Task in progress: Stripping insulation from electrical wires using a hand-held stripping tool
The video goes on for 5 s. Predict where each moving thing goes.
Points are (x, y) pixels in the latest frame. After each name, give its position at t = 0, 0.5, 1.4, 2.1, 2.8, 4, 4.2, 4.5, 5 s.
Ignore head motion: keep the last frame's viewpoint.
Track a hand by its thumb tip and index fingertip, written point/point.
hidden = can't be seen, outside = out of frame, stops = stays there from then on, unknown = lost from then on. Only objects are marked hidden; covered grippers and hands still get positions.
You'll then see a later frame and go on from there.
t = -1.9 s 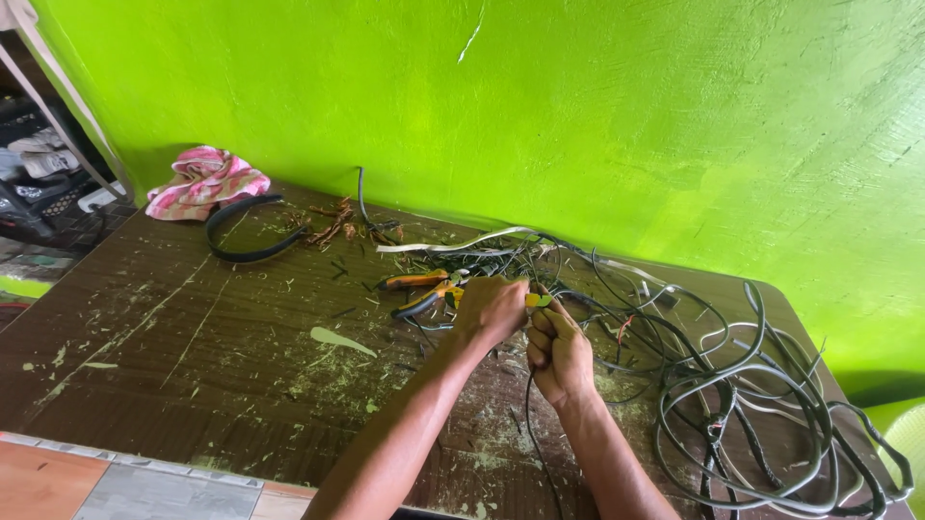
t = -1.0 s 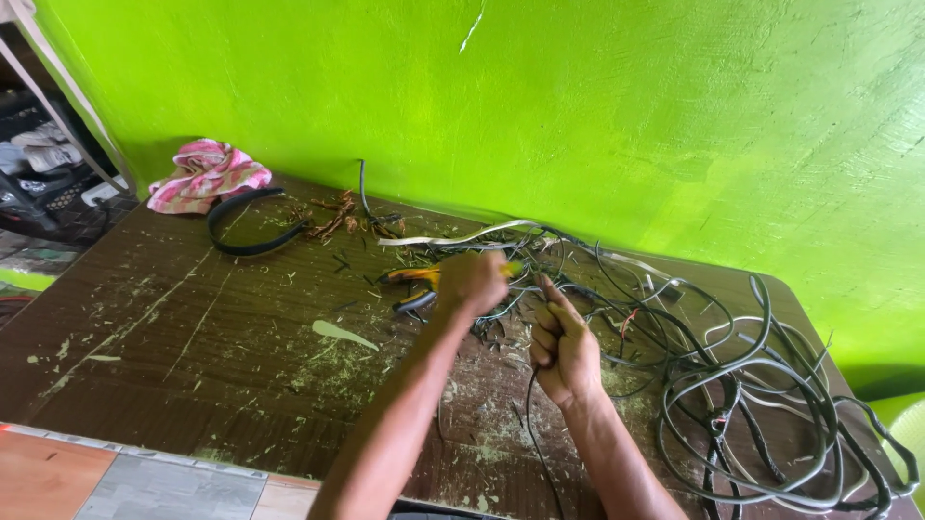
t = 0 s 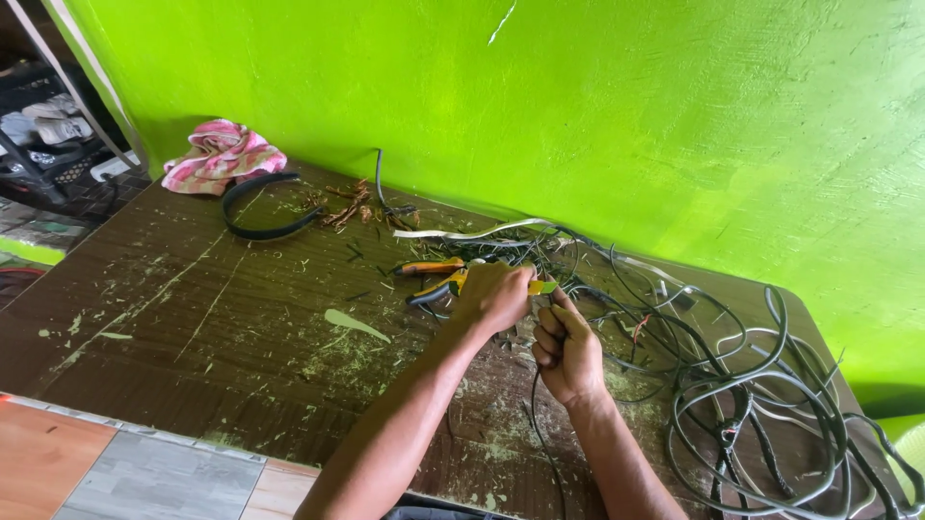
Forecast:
yellow utility knife: (535, 287) (532, 286) (520, 265) (542, 299) (542, 292) stops
left hand: (515, 281)/(522, 293) (511, 271)/(516, 291) (531, 267)/(526, 255) (520, 289)/(526, 296) (519, 270)/(531, 295) (525, 268)/(529, 297) (523, 266)/(532, 293) (519, 275)/(525, 297) (518, 266)/(532, 288)

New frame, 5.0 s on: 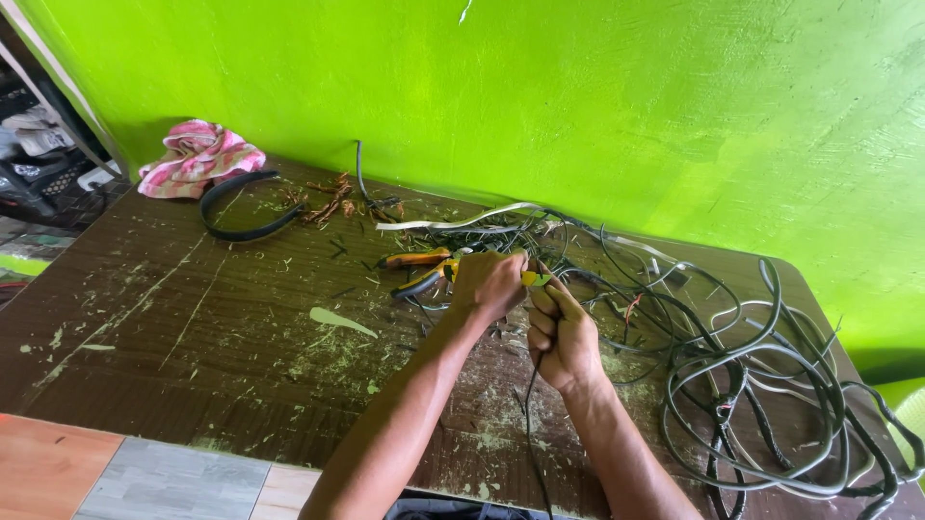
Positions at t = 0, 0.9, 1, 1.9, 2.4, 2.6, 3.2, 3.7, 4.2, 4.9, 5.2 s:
left hand: (505, 256)/(520, 277) (521, 269)/(523, 285) (519, 277)/(527, 284) (518, 265)/(517, 292) (508, 261)/(516, 283) (528, 267)/(510, 284) (512, 272)/(505, 287) (507, 271)/(511, 286) (514, 270)/(510, 288) (517, 257)/(514, 288) (522, 253)/(524, 259)
right hand: (550, 293)/(540, 270) (553, 292)/(544, 263) (555, 293)/(545, 264) (548, 292)/(539, 265) (551, 296)/(541, 271) (551, 295)/(541, 270) (549, 295)/(543, 290) (547, 294)/(540, 286) (548, 292)/(540, 279) (550, 291)/(540, 267) (554, 293)/(544, 268)

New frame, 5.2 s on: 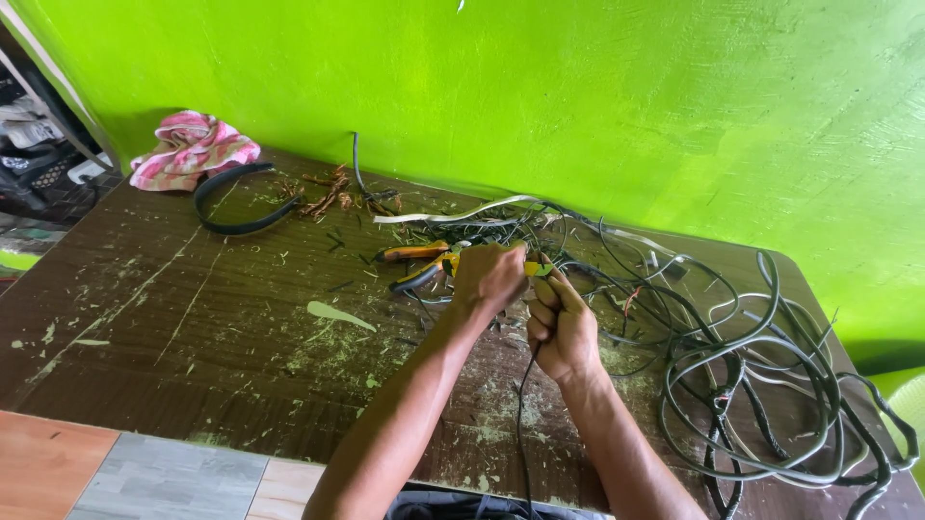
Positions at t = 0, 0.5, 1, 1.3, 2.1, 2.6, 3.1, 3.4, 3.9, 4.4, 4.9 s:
yellow utility knife: (532, 269) (476, 238) (511, 257) (512, 262) (524, 273) (522, 275) (524, 277) (524, 278) (527, 273) (483, 242) (527, 270)
left hand: (521, 246)/(523, 252) (461, 247)/(473, 226) (505, 262)/(510, 259) (502, 267)/(510, 262) (509, 253)/(517, 275) (506, 258)/(513, 277) (510, 266)/(514, 284) (513, 260)/(506, 285) (511, 261)/(517, 263) (472, 240)/(481, 245) (510, 259)/(509, 282)
right hand: (553, 286)/(543, 261) (565, 280)/(552, 250) (537, 290)/(520, 264) (542, 282)/(529, 263) (542, 283)/(533, 261) (538, 287)/(527, 267) (534, 287)/(526, 263) (542, 292)/(531, 271) (546, 290)/(537, 272) (559, 282)/(550, 253) (549, 284)/(540, 259)

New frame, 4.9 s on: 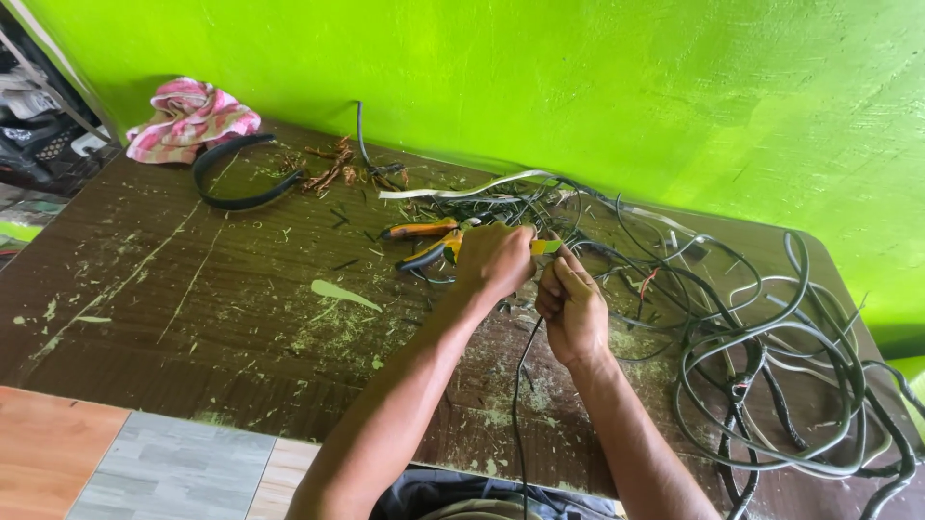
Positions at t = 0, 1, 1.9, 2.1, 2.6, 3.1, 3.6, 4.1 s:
left hand: (520, 236)/(519, 259) (508, 234)/(513, 256) (518, 262)/(517, 268) (524, 252)/(520, 262) (525, 241)/(518, 249) (531, 250)/(536, 249) (530, 236)/(525, 256) (533, 236)/(525, 246)
right hand: (562, 262)/(553, 236) (563, 262)/(550, 246) (554, 263)/(544, 245) (557, 263)/(549, 240) (568, 266)/(559, 233) (565, 265)/(558, 238) (564, 265)/(547, 264) (557, 264)/(544, 232)

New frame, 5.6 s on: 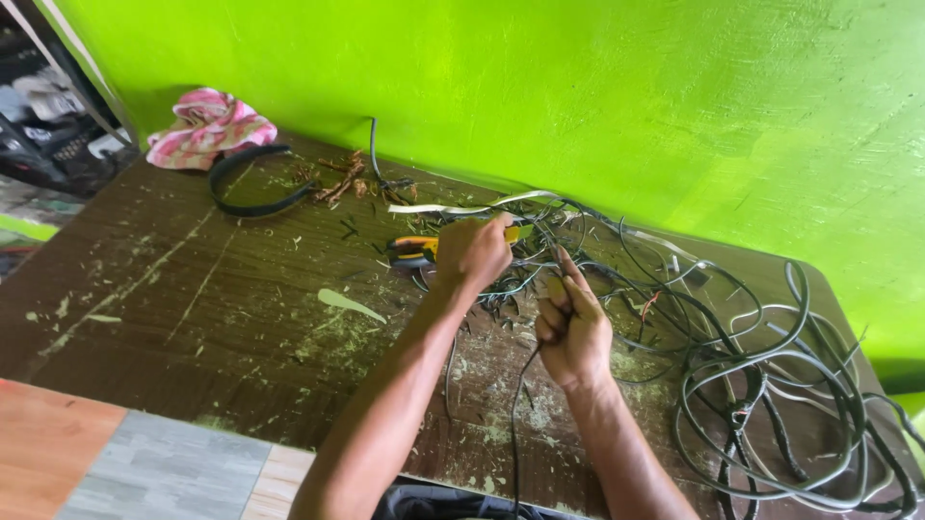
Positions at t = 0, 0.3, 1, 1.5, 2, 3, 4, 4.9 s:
yellow utility knife: (512, 234) (542, 263) (551, 271) (548, 260) (514, 234) (534, 250) (533, 265) (542, 275)
orange and black pliers: (416, 251) (432, 248) (432, 248) (432, 248) (418, 240) (427, 235) stops
left hand: (489, 227)/(502, 220) (529, 262)/(533, 268) (533, 253)/(546, 236) (527, 244)/(540, 239) (500, 242)/(498, 245) (520, 244)/(543, 200) (521, 277)/(529, 267) (521, 280)/(530, 276)

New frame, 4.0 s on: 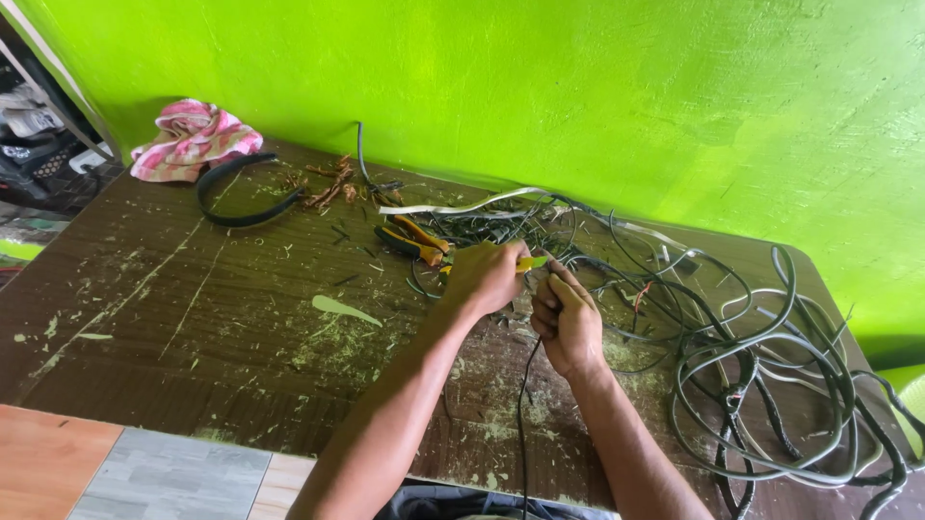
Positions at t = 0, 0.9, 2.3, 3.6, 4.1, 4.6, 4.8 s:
yellow utility knife: (523, 266) (533, 276) (543, 271) (534, 260) stops
left hand: (512, 278)/(520, 268) (512, 281)/(520, 277) (525, 252)/(534, 256) (517, 255)/(527, 259) (520, 242)/(526, 259) (518, 242)/(529, 233) (510, 240)/(525, 235)

